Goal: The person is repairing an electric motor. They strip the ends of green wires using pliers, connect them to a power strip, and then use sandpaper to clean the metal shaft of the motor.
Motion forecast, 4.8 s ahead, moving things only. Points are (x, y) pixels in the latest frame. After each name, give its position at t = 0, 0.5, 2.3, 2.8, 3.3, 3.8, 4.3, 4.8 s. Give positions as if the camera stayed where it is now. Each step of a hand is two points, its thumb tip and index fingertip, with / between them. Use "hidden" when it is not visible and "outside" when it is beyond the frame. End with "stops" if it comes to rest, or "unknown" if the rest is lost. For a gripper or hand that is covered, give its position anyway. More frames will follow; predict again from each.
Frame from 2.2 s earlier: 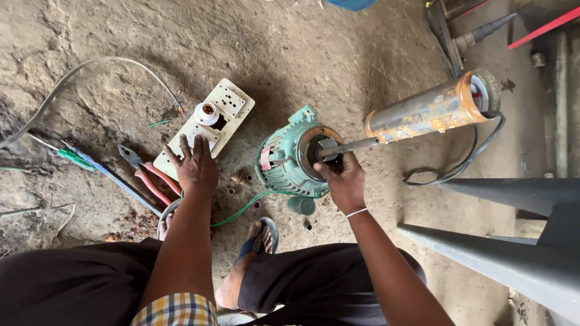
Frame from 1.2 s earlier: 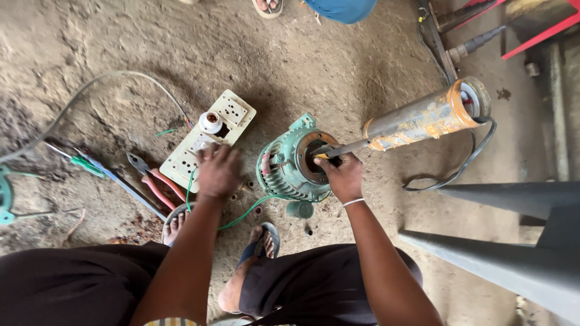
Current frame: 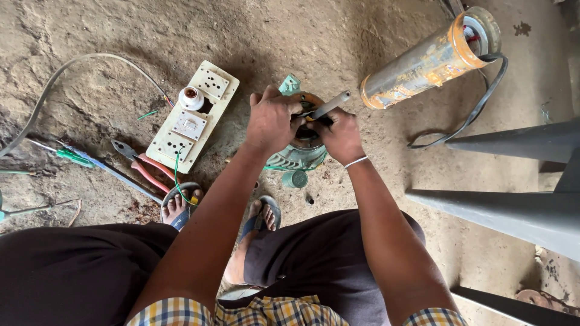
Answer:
yellow-backed sandpaper strip: (308, 114) (309, 116) (316, 123) (315, 120) (319, 116) (323, 115) (326, 111) (329, 107)
right hand: (312, 124)/(316, 117) (312, 123)/(316, 116) (320, 123)/(316, 122) (318, 124)/(316, 121) (320, 121)/(323, 116) (321, 119)/(326, 112) (324, 117)/(329, 107) (328, 114)/(332, 105)

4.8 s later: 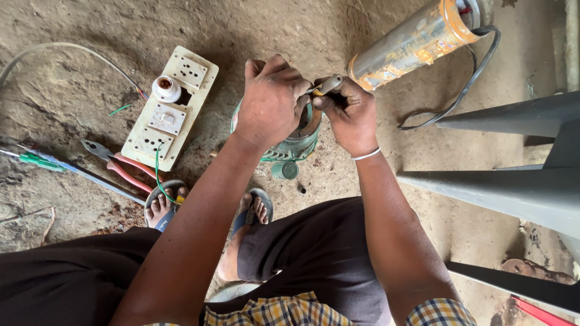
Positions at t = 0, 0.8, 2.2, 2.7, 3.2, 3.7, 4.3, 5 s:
yellow-backed sandpaper strip: (316, 91) (325, 83) (300, 100) (297, 106) (296, 104) (303, 102) (310, 95) (319, 90)
left hand: (302, 97)/(304, 91) (310, 92)/(314, 84) (286, 104)/(290, 97) (288, 109)/(286, 104) (285, 108)/(287, 103) (292, 107)/(291, 100) (295, 100)/(302, 92) (304, 103)/(303, 94)
right hand: (316, 99)/(319, 88) (323, 91)/(327, 77) (306, 107)/(308, 98) (303, 111)/(303, 103) (301, 110)/(304, 102) (311, 107)/(308, 100) (313, 102)/(315, 93) (318, 98)/(320, 89)

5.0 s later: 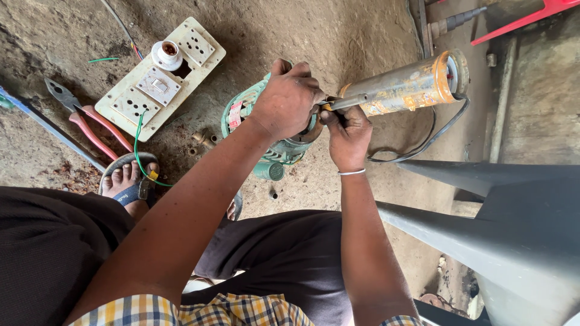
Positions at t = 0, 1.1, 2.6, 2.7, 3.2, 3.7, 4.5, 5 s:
yellow-backed sandpaper strip: (327, 105) (338, 101) (364, 96) (364, 96) (360, 96) stops
left hand: (310, 113)/(312, 104) (312, 106)/(326, 98) (337, 97)/(347, 92) (338, 96)/(348, 90) (341, 105)/(348, 88) (351, 105)/(365, 62) (343, 109)/(353, 85) (347, 110)/(356, 83)
right hand: (323, 112)/(327, 104) (334, 107)/(342, 101) (358, 102)/(367, 95) (359, 102)/(368, 95) (353, 102)/(362, 96) (353, 101)/(362, 94) (349, 103)/(359, 104) (349, 103)/(358, 103)

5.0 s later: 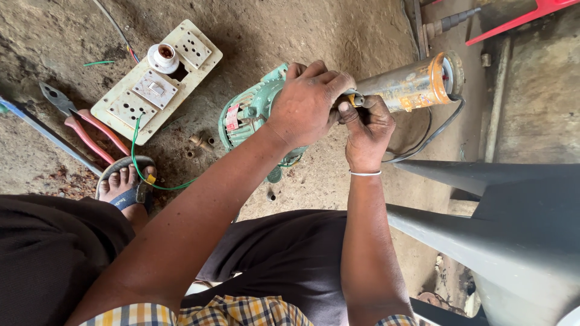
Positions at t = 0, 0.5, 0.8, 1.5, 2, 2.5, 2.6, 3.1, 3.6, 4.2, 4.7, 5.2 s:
left hand: (341, 111)/(348, 85) (344, 111)/(352, 91) (329, 112)/(342, 91) (342, 120)/(340, 85) (344, 116)/(345, 88) (329, 104)/(353, 91) (323, 102)/(351, 91) (326, 98)/(346, 96) (333, 110)/(347, 80) (336, 110)/(351, 83) (333, 104)/(346, 78) (331, 109)/(338, 85)
right hand: (343, 105)/(351, 104) (350, 110)/(354, 99) (348, 115)/(353, 98) (339, 107)/(347, 98) (339, 108)/(351, 102) (334, 107)/(348, 101) (334, 107)/(349, 101) (333, 108)/(348, 103) (337, 107)/(351, 100) (343, 102)/(356, 105) (342, 98)/(352, 101) (337, 100)/(347, 100)

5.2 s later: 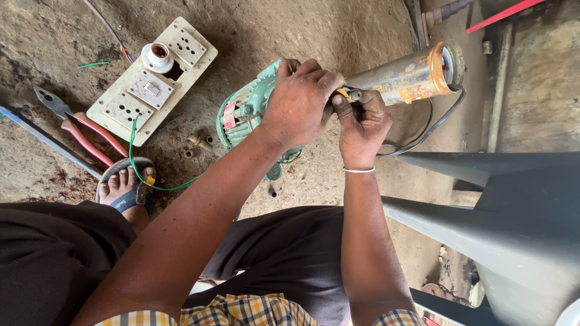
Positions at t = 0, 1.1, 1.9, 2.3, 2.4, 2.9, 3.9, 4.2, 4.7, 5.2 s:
yellow-backed sandpaper strip: (343, 92) (340, 97) (337, 97) (334, 97) (333, 98) (328, 99) (321, 101) (317, 102) (312, 108) (305, 110)
left hand: (330, 106)/(337, 82) (329, 111)/(335, 88) (325, 111)/(332, 87) (321, 112)/(329, 87) (319, 113)/(329, 87) (316, 113)/(323, 90) (309, 117)/(316, 94) (305, 114)/(314, 95) (302, 118)/(311, 99) (299, 117)/(302, 100)
right hand: (336, 97)/(346, 97) (334, 101)/(344, 101) (330, 100)/(339, 96) (328, 101)/(336, 98) (327, 101)/(335, 99) (322, 101)/(328, 101) (315, 104)/(320, 100) (313, 104)/(317, 100) (308, 110)/(313, 104) (303, 113)/(307, 111)

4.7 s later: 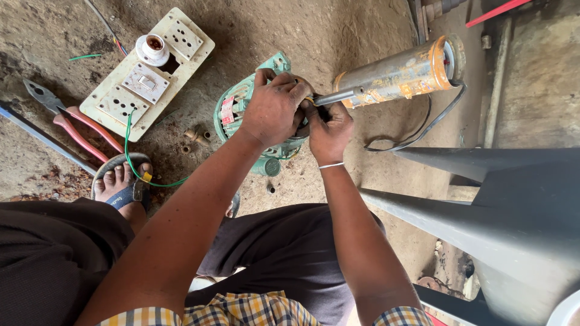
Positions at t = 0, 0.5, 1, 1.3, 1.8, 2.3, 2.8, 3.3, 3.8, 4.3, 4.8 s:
yellow-backed sandpaper strip: (309, 100) (302, 102) (303, 102) (308, 101) (316, 101) (322, 98) (330, 95) (337, 90) stops
left hand: (299, 110)/(309, 90) (296, 109)/(299, 91) (298, 108)/(303, 88) (302, 109)/(307, 89) (306, 111)/(315, 90) (316, 113)/(319, 87) (320, 113)/(326, 87) (323, 104)/(333, 83) (332, 101)/(339, 80) stops
right hand: (305, 102)/(310, 96) (300, 105)/(305, 104) (303, 107)/(307, 104) (305, 105)/(310, 103) (311, 102)/(317, 97) (317, 99)/(323, 95) (325, 96)/(332, 93) (331, 93)/(338, 89) (339, 91)/(346, 89) (338, 90)/(350, 90) (338, 98)/(349, 84)

